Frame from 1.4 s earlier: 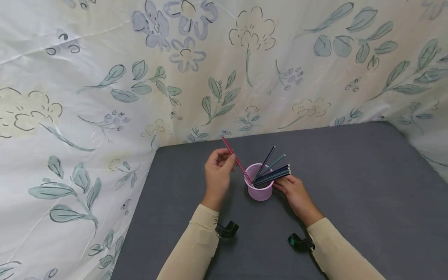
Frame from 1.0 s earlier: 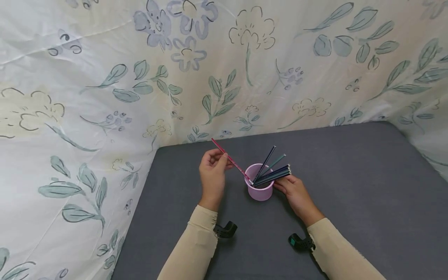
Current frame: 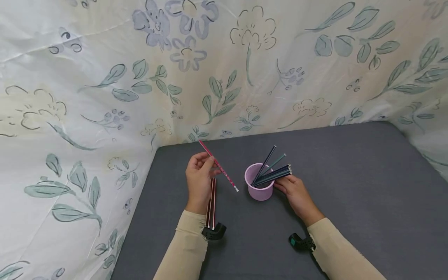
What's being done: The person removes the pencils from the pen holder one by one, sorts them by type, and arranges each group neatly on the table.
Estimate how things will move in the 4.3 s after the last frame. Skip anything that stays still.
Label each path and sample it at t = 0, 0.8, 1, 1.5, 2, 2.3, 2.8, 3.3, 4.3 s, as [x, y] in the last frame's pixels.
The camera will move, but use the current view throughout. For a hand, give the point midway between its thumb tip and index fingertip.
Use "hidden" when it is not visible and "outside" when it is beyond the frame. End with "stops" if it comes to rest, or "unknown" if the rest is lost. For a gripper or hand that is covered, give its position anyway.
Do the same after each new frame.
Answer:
red pencil: [218, 166] [211, 178] [209, 181] [204, 191] [203, 203] [202, 205] [203, 210] stops
left hand: [212, 156] [206, 166] [206, 169] [203, 178] [204, 189] [205, 192] [206, 190] [220, 184] [249, 180]

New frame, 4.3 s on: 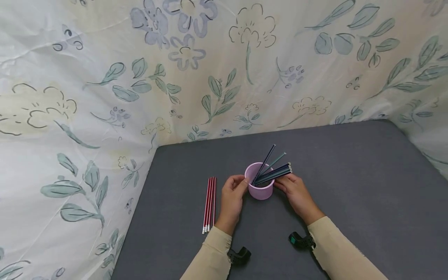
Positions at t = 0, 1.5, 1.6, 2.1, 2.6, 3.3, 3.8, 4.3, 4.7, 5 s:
dark blue pencil: hidden hidden hidden [271, 175] [274, 174] [278, 170] [286, 165] [293, 162] [304, 158] [308, 158]
right hand: [276, 174] [280, 173] [279, 173] [278, 173] [279, 171] [283, 168] [293, 163] [300, 159] [312, 155] [316, 154]

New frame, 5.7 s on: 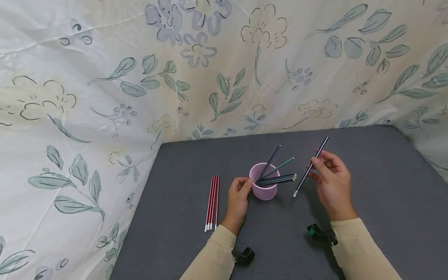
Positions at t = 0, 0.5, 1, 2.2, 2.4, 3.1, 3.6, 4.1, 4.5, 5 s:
dark blue pencil: [311, 166] [307, 171] [305, 179] [305, 190] [304, 192] stops
right hand: [318, 156] [313, 159] [306, 167] [305, 179] [305, 180] [305, 173] [296, 172] [286, 176] [285, 176] [283, 180]

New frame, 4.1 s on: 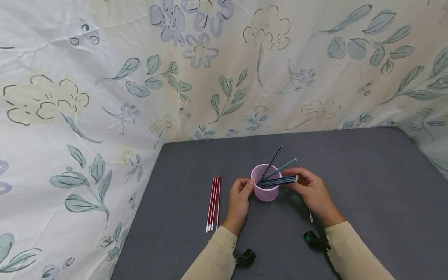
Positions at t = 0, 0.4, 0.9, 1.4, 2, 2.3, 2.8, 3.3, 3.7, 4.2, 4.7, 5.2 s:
dark blue pencil: hidden hidden hidden [277, 181] [281, 175] [287, 174] [296, 169] [310, 175] [307, 180] [306, 184] [307, 188] [311, 190]
right hand: [288, 177] [287, 178] [285, 181] [286, 179] [294, 172] [304, 167] [318, 162] [329, 157] [324, 157] [317, 160] [315, 163] [314, 169]

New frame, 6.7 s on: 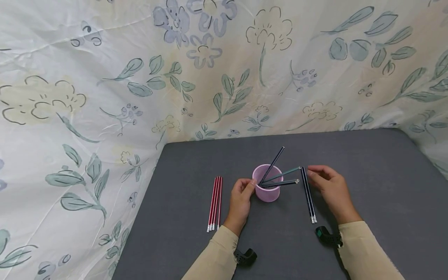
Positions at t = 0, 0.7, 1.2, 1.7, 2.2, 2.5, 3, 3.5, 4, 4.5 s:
teal pencil: [281, 176] [281, 176] [281, 176] [281, 177] [285, 176] [288, 175] [293, 170] [299, 168] [307, 166] [315, 164]
right hand: [310, 170] [299, 176] [290, 176] [286, 177] [290, 174] [293, 173] [300, 169] [307, 166] [313, 164] [322, 162]

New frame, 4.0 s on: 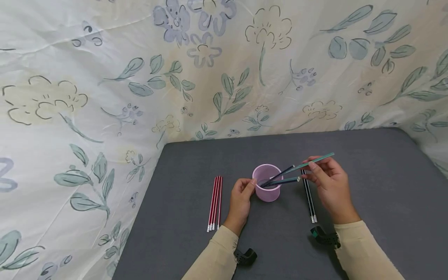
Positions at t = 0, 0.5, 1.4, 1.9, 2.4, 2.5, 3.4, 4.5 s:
teal pencil: [307, 164] [314, 162] [322, 164] [326, 170] [339, 181] [342, 184] [363, 195] [362, 198]
right hand: [313, 162] [321, 159] [332, 153] [335, 160] [342, 168] [343, 170] [364, 179] [345, 169]

